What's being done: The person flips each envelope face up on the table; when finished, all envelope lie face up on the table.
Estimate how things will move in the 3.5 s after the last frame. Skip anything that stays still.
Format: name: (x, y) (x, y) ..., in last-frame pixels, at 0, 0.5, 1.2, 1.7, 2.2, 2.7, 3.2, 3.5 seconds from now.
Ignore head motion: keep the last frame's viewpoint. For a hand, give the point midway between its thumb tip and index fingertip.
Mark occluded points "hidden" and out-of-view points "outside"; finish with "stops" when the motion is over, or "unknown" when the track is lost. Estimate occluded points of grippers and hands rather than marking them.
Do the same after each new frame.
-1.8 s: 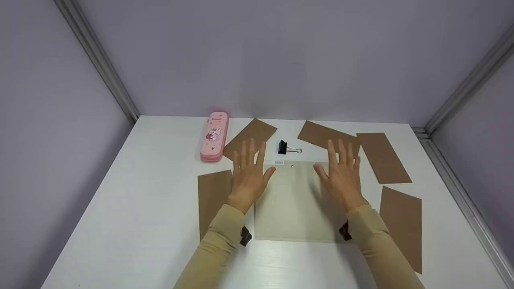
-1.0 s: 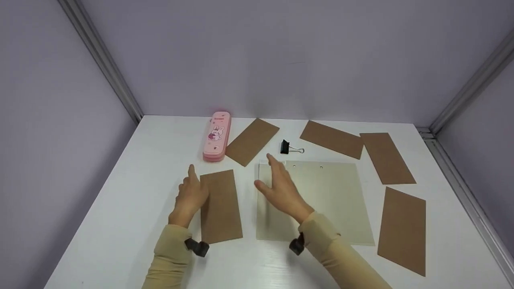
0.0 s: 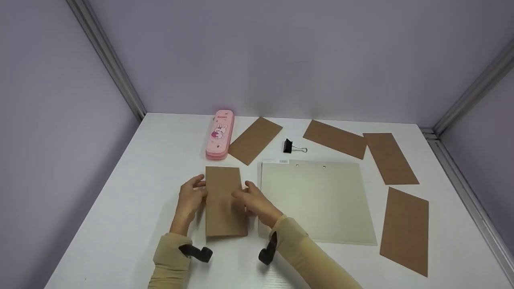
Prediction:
brown envelope: (225, 201) (227, 180) (228, 163) (222, 179) (220, 198) (221, 204) stops
left hand: (206, 181) (210, 164) (206, 157) (202, 167) (211, 190) (217, 200) (237, 156) (251, 137)
right hand: (240, 185) (247, 165) (252, 154) (241, 171) (238, 194) (238, 205) (246, 172) (257, 147)

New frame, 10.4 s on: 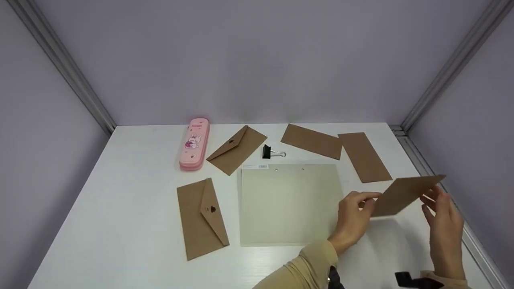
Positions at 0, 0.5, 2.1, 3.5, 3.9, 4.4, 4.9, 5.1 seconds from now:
brown envelope: (403, 195) (392, 186) (388, 233) stops
brown envelope: (365, 157) (365, 157) (365, 157) (366, 159) (363, 155) (361, 139) (366, 160) (372, 163)
left hand: (376, 195) (370, 186) (382, 215) (362, 178) (356, 170) (341, 150) (355, 152) (354, 152)
right hand: (435, 185) (426, 190) (400, 216) (374, 177) (383, 166) (387, 150) (397, 146) (404, 142)

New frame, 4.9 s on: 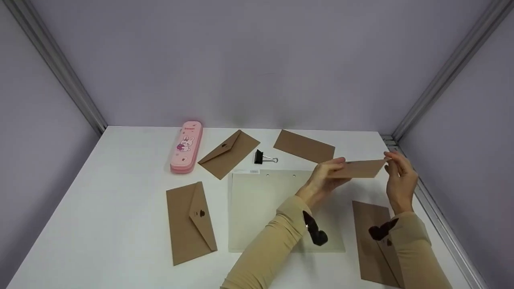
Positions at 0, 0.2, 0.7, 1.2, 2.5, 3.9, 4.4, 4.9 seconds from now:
brown envelope: (304, 148) (304, 148) (304, 148) (304, 148) (304, 148) (307, 148) (304, 144) (310, 136)
left hand: (346, 160) (345, 160) (342, 158) (353, 181) (349, 195) (282, 142) (273, 141) (280, 131)
right hand: (387, 155) (394, 151) (374, 169) (379, 171) (364, 183) (321, 157) (332, 151) (340, 145)

